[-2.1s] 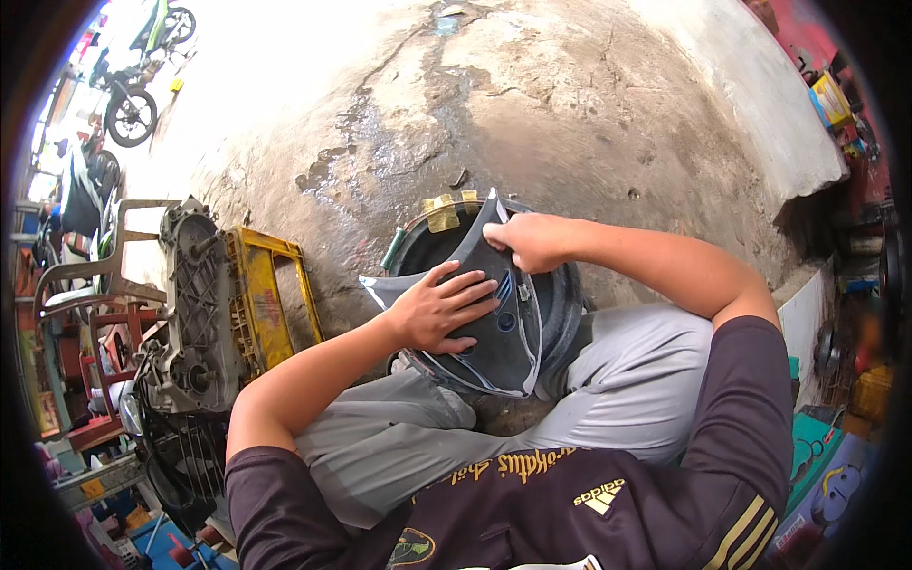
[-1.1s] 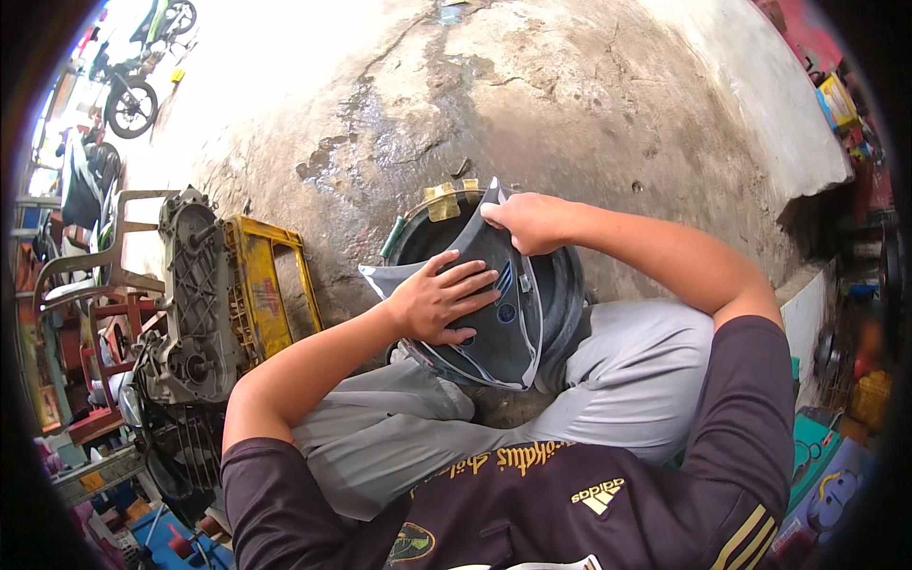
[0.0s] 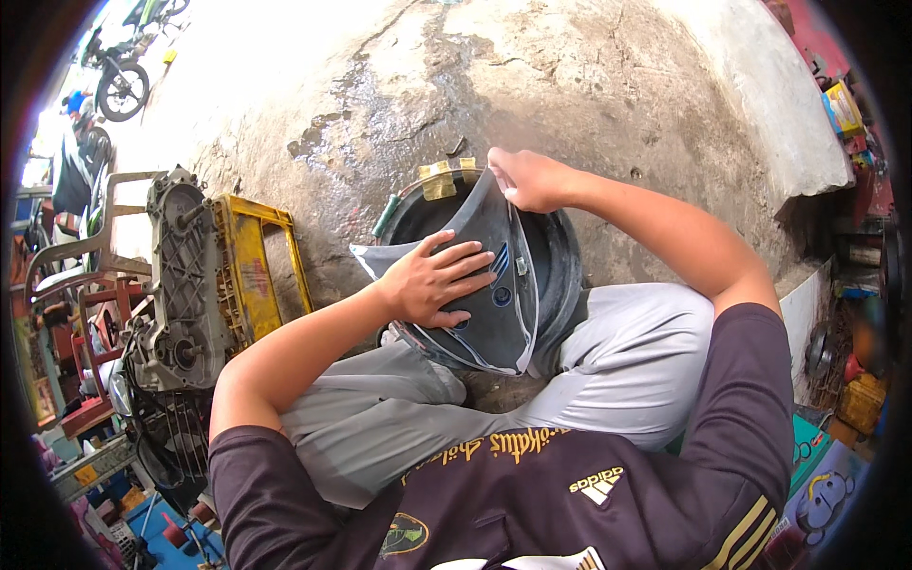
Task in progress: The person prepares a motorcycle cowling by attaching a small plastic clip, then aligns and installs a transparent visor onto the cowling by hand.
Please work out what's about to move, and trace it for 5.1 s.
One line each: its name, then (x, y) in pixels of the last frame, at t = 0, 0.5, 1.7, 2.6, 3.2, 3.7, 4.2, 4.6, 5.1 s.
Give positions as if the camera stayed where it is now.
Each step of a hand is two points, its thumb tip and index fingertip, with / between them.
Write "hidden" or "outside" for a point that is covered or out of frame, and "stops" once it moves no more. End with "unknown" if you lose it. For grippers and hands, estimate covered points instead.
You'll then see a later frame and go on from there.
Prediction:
right hand: (511, 191)/(500, 177) (515, 208)/(500, 196) (511, 194)/(501, 185) (511, 200)/(505, 189) (511, 201)/(508, 192) (511, 197)/(505, 190) (510, 204)/(501, 195) (512, 202)/(503, 192) (513, 197)/(503, 186)

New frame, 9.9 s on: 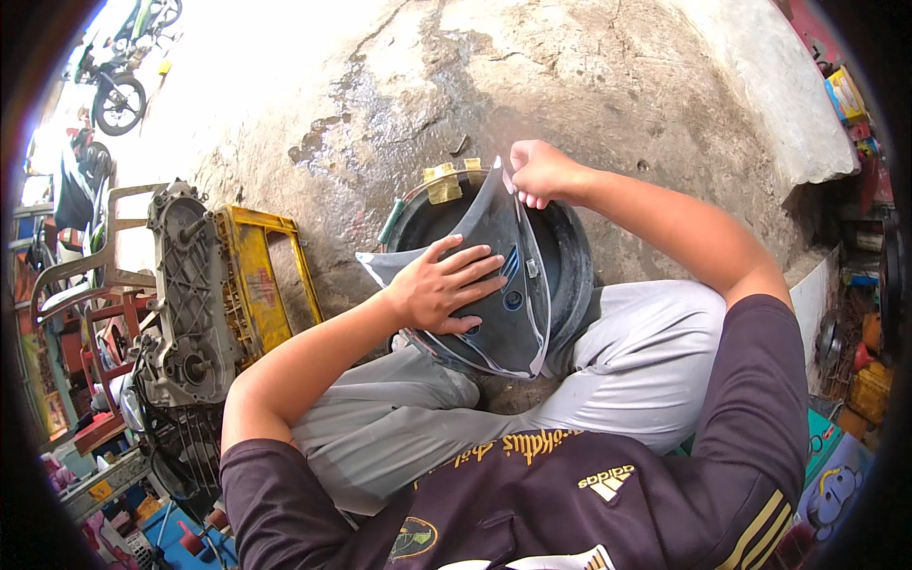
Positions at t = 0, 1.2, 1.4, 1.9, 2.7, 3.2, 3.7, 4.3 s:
right hand: (513, 187)/(514, 181) (506, 192)/(508, 188) (508, 192)/(508, 189) (503, 189)/(505, 183) (503, 159)/(498, 149) (501, 159)/(497, 147) (498, 155)/(494, 146) (498, 152)/(495, 142)

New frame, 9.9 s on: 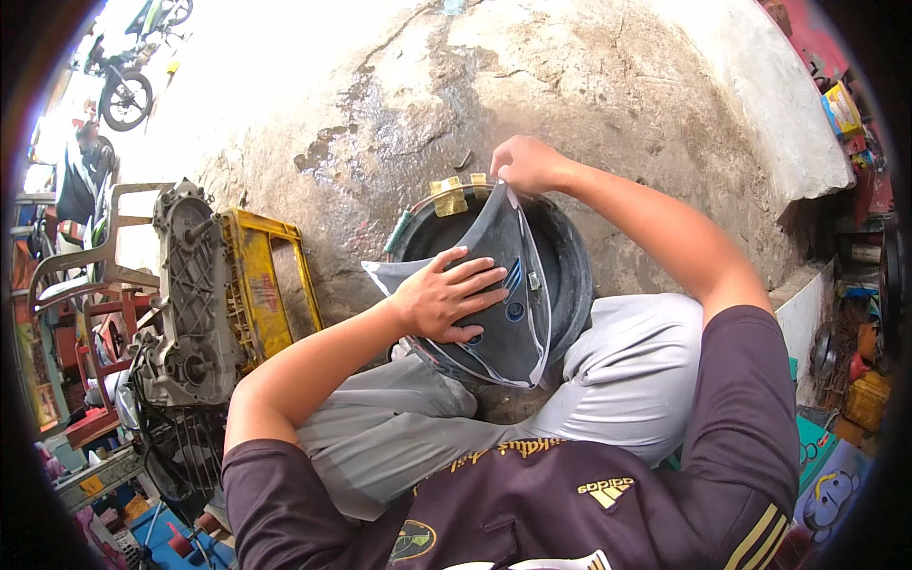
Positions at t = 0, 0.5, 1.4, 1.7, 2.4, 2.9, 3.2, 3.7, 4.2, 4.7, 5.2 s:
right hand: (508, 172)/(498, 173) (502, 179)/(490, 182) (505, 187)/(496, 185) (504, 192)/(481, 166) (496, 203)/(458, 170) (502, 179)/(471, 160) (496, 194)/(462, 180) (505, 185)/(480, 174) (486, 216)/(461, 209) (474, 235)/(455, 229) (490, 214)/(474, 208)

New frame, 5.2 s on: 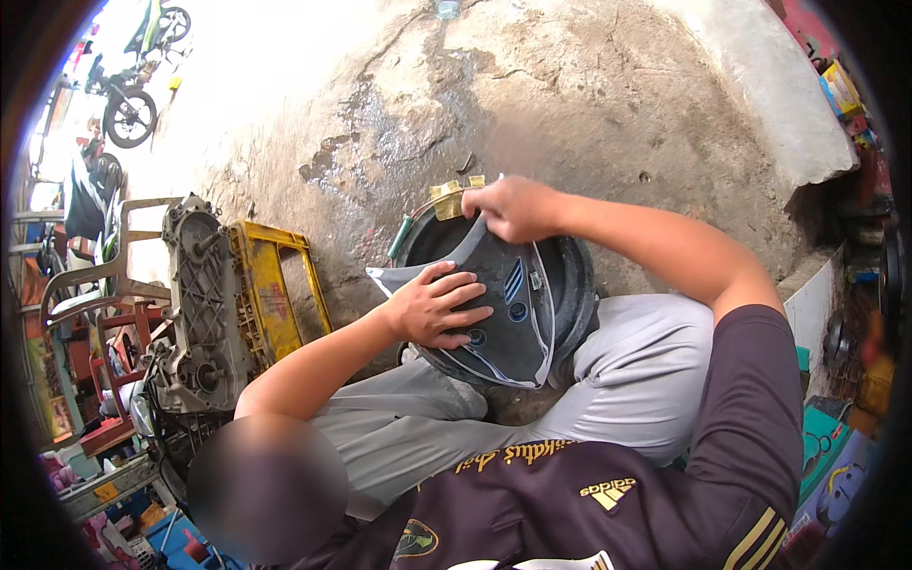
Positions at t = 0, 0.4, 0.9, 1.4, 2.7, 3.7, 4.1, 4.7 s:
right hand: (489, 218)/(473, 212) (473, 248)/(453, 239) (484, 232)/(465, 218) (487, 232)/(469, 220) (476, 225)/(456, 218) (486, 212)/(471, 200) (478, 221)/(460, 213) (489, 197)/(478, 191)

